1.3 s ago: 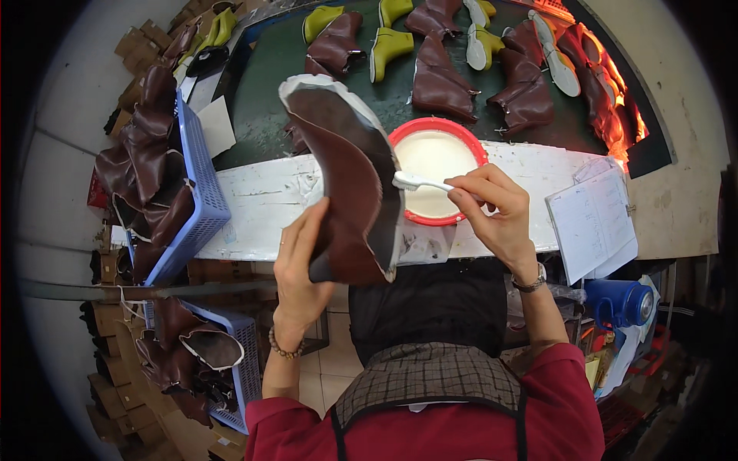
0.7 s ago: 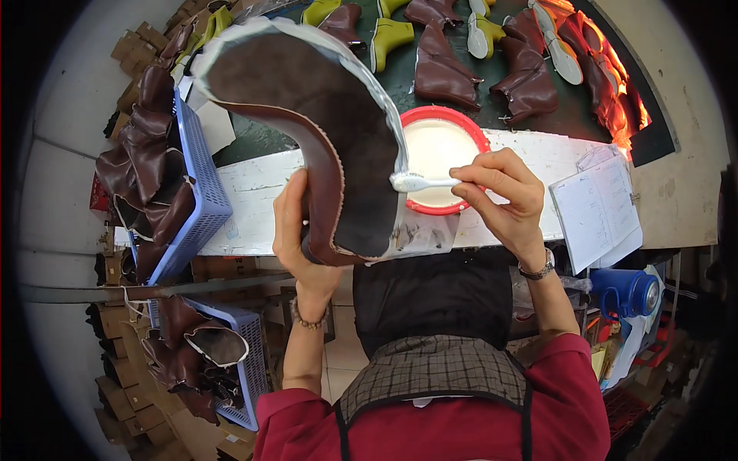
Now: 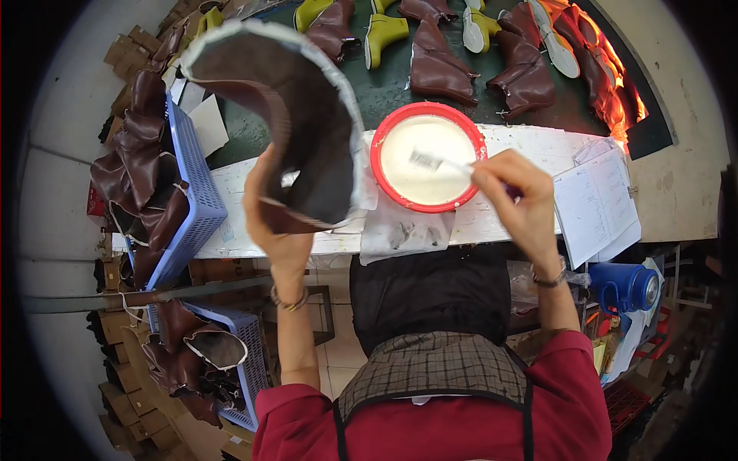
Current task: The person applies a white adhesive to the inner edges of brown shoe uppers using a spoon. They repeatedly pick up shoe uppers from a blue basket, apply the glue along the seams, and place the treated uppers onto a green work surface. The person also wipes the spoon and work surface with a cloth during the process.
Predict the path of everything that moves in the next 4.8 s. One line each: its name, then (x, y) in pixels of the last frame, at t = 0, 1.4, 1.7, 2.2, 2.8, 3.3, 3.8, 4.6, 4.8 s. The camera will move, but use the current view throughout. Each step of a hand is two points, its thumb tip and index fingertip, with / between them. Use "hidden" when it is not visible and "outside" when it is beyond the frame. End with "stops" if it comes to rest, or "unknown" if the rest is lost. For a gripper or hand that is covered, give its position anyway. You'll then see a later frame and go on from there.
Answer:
white and purple toothbrush: (455, 167) (461, 166) (405, 158) (441, 154) (406, 160) (432, 157) (439, 183) (503, 127) (500, 137)
brown leather shoe upper: (294, 127) (333, 230) (351, 238) (358, 231) (405, 253) (374, 239) (329, 232) (239, 131) (219, 96)
left hand: (314, 191)/(263, 163) (284, 270)/(280, 218) (300, 268)/(298, 212) (300, 269)/(300, 206) (334, 283)/(357, 233) (296, 264)/(305, 195) (258, 265)/(275, 205) (221, 177)/(242, 151) (218, 121)/(225, 113)
right hand: (476, 181)/(473, 174) (476, 174)/(474, 161) (429, 162)/(426, 146) (461, 159)/(453, 147) (430, 158)/(422, 146) (443, 161)/(439, 144) (447, 186)/(443, 176) (507, 141)/(500, 146) (504, 153)/(498, 153)

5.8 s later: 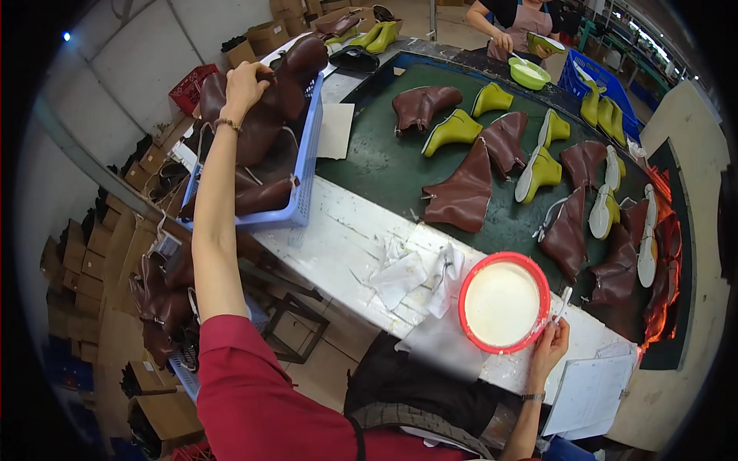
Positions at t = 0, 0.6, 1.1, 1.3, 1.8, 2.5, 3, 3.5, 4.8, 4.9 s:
white and purple toothbrush: (562, 309) (563, 319) (561, 332) (559, 325) (575, 308) (530, 339) (506, 332) (495, 327) (524, 322) (511, 323)
brown leather shoe upper: hidden hidden (156, 342) (162, 315) (283, 294) (351, 268) (401, 358) (420, 320) (425, 269) (443, 282)
brown leather shoe upper with elastic panel: (256, 121) (260, 147) (269, 139) stops
left hand: (263, 84)/(264, 70) (271, 127)/(281, 119) (159, 237)/(155, 229) (154, 300)/(141, 301) (249, 290)/(240, 262) (362, 251)/(350, 205) (423, 351)/(431, 333) (434, 299)/(437, 281) (373, 301)/(381, 261) (391, 316)/(400, 277)
right hand: (552, 322)/(552, 316) (550, 335)/(563, 318) (549, 339)/(558, 323) (549, 337)/(556, 323) (570, 327)/(570, 317) (537, 350)/(542, 346) (517, 339)/(521, 326) (499, 332)/(504, 323) (532, 335)/(535, 329) (521, 333)/(525, 326)

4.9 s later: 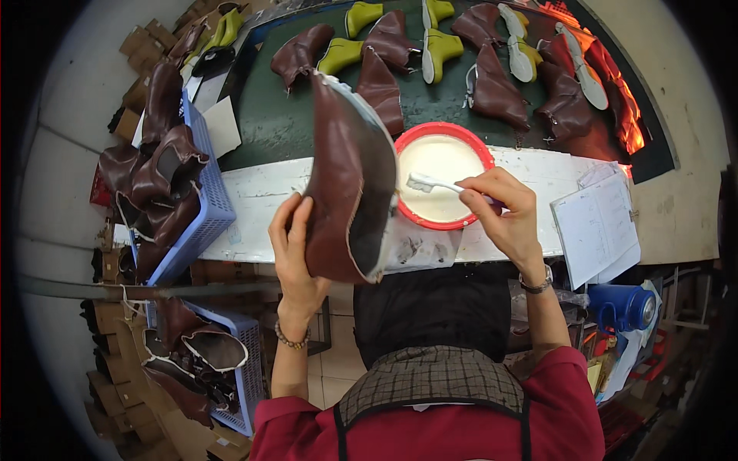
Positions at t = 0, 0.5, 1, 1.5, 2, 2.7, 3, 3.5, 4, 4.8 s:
white and purple toothbrush: (450, 187) (446, 201) (444, 216) (479, 180) (490, 190) (474, 192) (443, 167) (422, 162) (371, 177) (516, 151)
brown leather shoe upper: (349, 182) (364, 171) (355, 135) (256, 141) (301, 164) (344, 219) (381, 236) (393, 243) (422, 251) (269, 106)
left hand: (329, 244)/(303, 200) (356, 229)/(309, 190) (362, 192)/(306, 158) (299, 194)/(291, 182) (295, 233)/(292, 226) (287, 243)/(284, 244) (326, 268)/(323, 265) (337, 281)/(351, 270) (360, 286)/(380, 266) (268, 139)/(254, 125)
right hand: (467, 193)/(466, 183) (462, 205)/(462, 191) (461, 219)/(461, 202) (492, 188)/(493, 185) (512, 196)/(515, 195) (485, 194)/(485, 180) (464, 170)/(461, 158) (444, 163)/(440, 151) (398, 169)/(393, 156) (518, 167)/(513, 166)

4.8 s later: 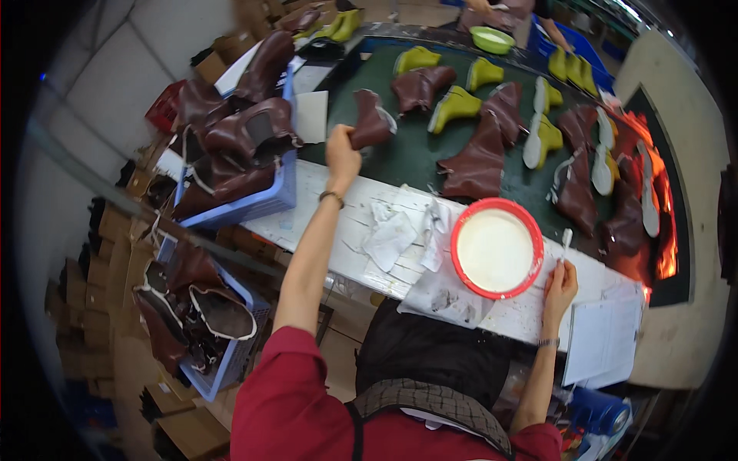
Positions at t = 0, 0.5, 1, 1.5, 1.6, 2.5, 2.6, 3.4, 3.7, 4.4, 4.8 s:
white and purple toothbrush: (564, 250) (566, 253) (567, 254) (537, 276) (531, 281) (502, 254) (495, 258) (531, 281) (540, 278) (537, 235) (500, 281)
brown leather shoe upper: (371, 120) (398, 140) stops
brown leather shoe upper with elastic panel: (251, 129) (260, 128) (324, 148) (362, 220) (366, 221) (415, 276) (414, 261) (369, 219) (365, 213) (462, 240) (460, 189)
left hand: (358, 148)/(351, 130) (251, 124)/(215, 122) (311, 153)/(276, 126) (363, 198)/(339, 174) (378, 201)/(343, 171) (414, 257)/(420, 235) (411, 241)/(412, 221) (358, 268)/(348, 202) (346, 249)/(344, 205) (422, 281)/(425, 245) (437, 238)/(423, 200)
right hand: (561, 264)/(557, 262) (561, 268)/(559, 264) (562, 268)/(560, 263) (544, 286)/(547, 282) (540, 289)/(544, 284) (510, 263)/(513, 250) (503, 267)/(507, 255) (539, 288)/(543, 285) (546, 289)/(549, 285) (540, 250)/(546, 243) (508, 290)/(516, 278)

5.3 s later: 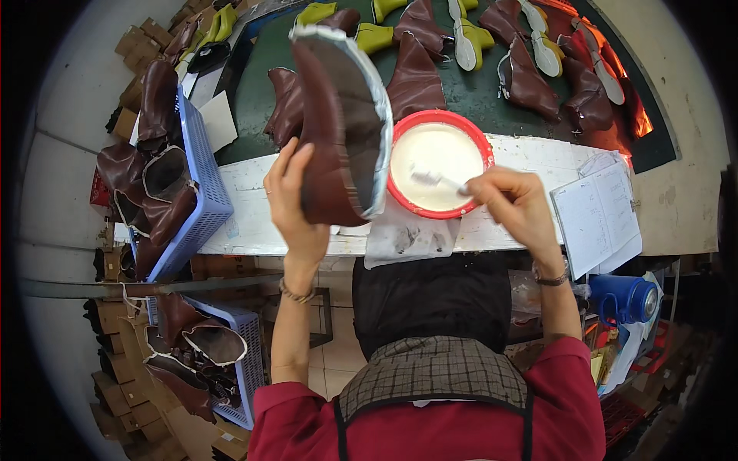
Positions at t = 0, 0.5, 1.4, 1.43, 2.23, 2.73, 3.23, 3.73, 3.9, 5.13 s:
white and purple toothbrush: (452, 184) (459, 168) (412, 165) (406, 165) (506, 138) (512, 155) (516, 162) (516, 148) (514, 149) (494, 166)
brown leather shoe upper with elastic panel: (343, 129) (358, 212) (419, 249) (423, 252) (264, 162) (222, 85) (265, 54) stops
brown leather shoe upper: (202, 333) (202, 333) (202, 333) (202, 333) (202, 333) (202, 333) (202, 333) (202, 333) (202, 333) (315, 200)
left hand: (334, 183)/(309, 147) (309, 248)/(309, 233) (366, 267)/(379, 251) (369, 268)/(381, 251) (278, 219)/(280, 196) (240, 106)/(242, 106) (267, 76)/(250, 87) (275, 118)/(254, 99) (175, 259)/(149, 249) (312, 219)/(290, 195)
right hand: (471, 193)/(467, 193) (475, 168)/(476, 155) (439, 165)/(436, 150) (435, 165)/(432, 150) (509, 149)/(502, 143) (515, 166)/(511, 162) (517, 172)/(514, 168) (517, 159)/(514, 156) (513, 156)/(510, 153) (507, 173)/(509, 170)

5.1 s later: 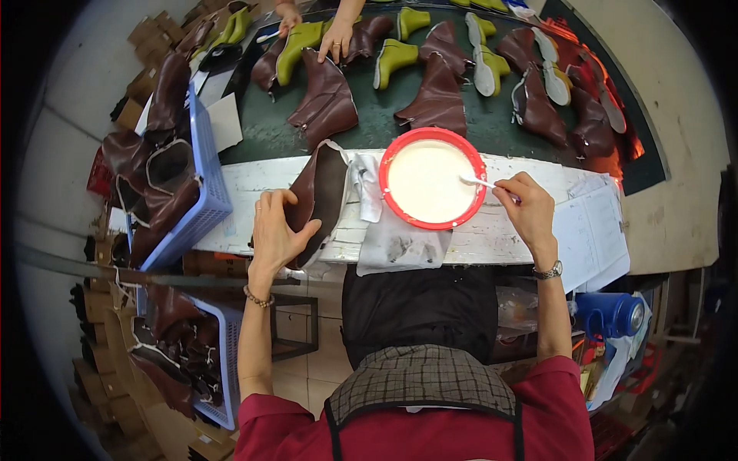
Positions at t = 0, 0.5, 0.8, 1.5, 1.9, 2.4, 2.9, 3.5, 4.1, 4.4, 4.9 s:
white and purple toothbrush: (485, 183) (485, 198) (440, 194) (426, 194) (394, 183) (428, 152) (406, 161) (449, 140) (440, 135) (438, 128) (475, 197)
brown leather shoe upper: (314, 205) (297, 208) (329, 254) (324, 214) (331, 269) (336, 199) (342, 226) (367, 205) (367, 201) (369, 190) (344, 178)
left hand: (309, 223)/(290, 198) (279, 192)/(277, 176) (316, 221)/(320, 206) (295, 190)/(293, 178) (324, 234)/(333, 210) (297, 187)/(293, 168) (291, 189)/(307, 164) (240, 186)/(274, 152) (319, 269)/(255, 212) (385, 270)/(310, 202) (328, 233)/(290, 201)
right hand: (497, 190)/(499, 187) (494, 204)/(496, 200) (453, 194)/(452, 185) (433, 199)/(434, 189) (408, 183)/(404, 172) (404, 183)/(409, 157) (364, 202)/(360, 191) (389, 183)/(379, 170) (390, 174)/(379, 165) (391, 159)/(382, 153) (485, 201)/(490, 199)

